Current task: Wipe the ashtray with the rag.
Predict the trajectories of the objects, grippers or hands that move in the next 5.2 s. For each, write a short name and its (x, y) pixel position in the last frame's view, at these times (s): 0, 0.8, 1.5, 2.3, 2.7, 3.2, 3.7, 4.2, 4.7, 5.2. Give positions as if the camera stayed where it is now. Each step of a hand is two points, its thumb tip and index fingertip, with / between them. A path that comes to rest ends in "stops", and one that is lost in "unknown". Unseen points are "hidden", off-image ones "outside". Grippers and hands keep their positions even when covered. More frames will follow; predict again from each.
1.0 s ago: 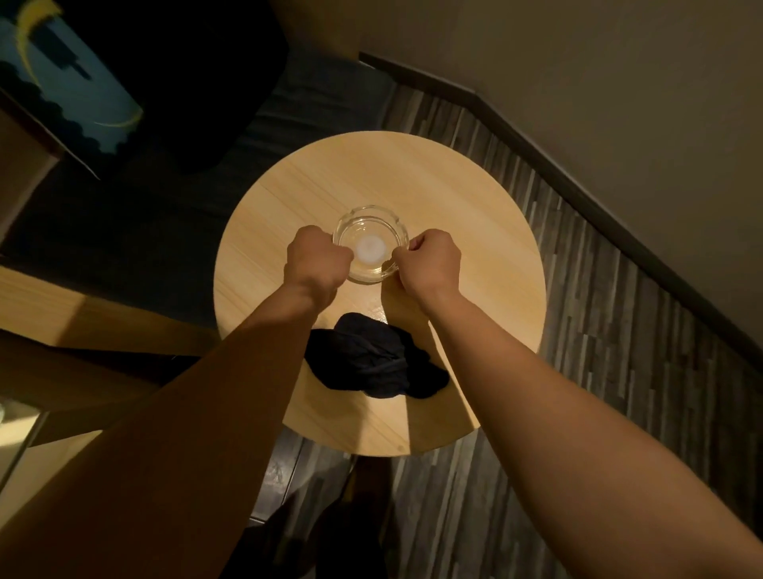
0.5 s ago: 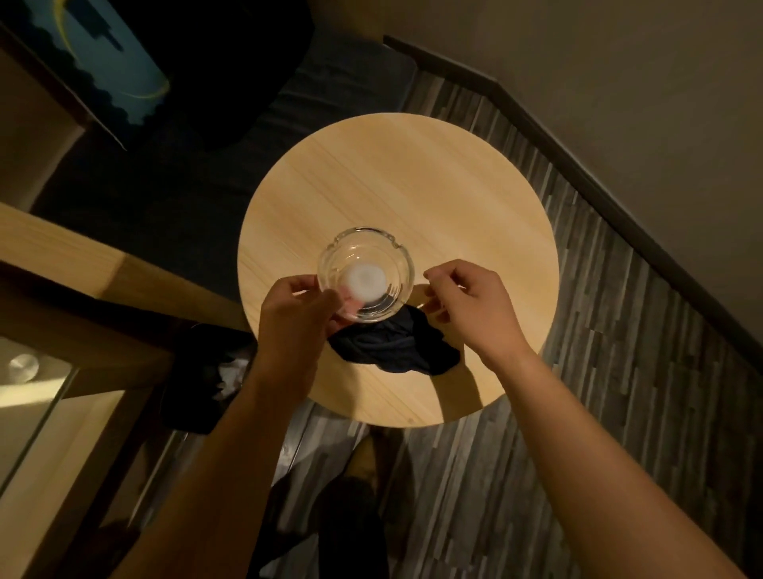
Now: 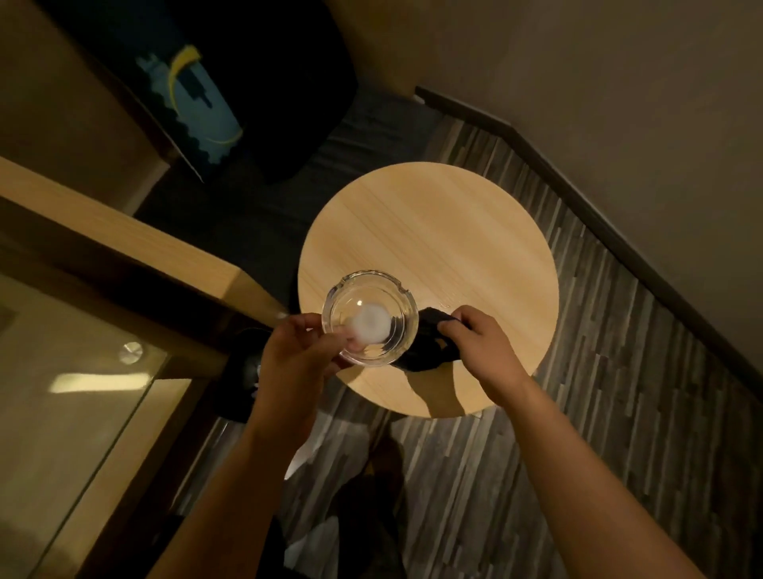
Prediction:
clear glass ashtray: (370, 318) (335, 324) hidden (345, 109) (340, 40) hidden (419, 176) (444, 327) (377, 232) (412, 192)
left hand: (351, 338)/(341, 326) (178, 82)/(276, 224) unknown

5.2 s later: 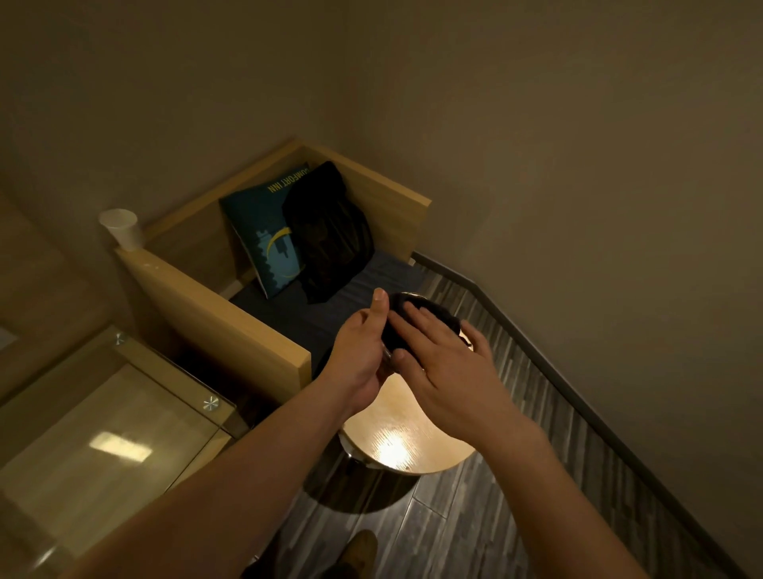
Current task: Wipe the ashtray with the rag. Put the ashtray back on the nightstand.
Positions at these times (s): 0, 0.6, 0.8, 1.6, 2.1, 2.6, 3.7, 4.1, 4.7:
clear glass ashtray: (416, 331) (414, 343) (413, 346) (412, 347) (424, 354) (381, 346) (316, 377) (172, 394) outside
black rag: (420, 325) (409, 367) (415, 364) (411, 386) (448, 388) (446, 381) (367, 423) (329, 443) hidden
left hand: (377, 293)/(395, 304) (380, 303)/(398, 320) (378, 304)/(396, 314) (387, 306)/(398, 327) (406, 308)/(412, 327) (363, 309)/(369, 333) (278, 352)/(300, 364) (116, 385)/(163, 383) outside
right hand: (402, 346)/(392, 307) (398, 370)/(376, 355) (404, 358)/(382, 330) (393, 370)/(381, 359) (441, 371)/(417, 372) (458, 362)/(449, 349) (347, 367)/(335, 372) (206, 381)/(206, 376) outside

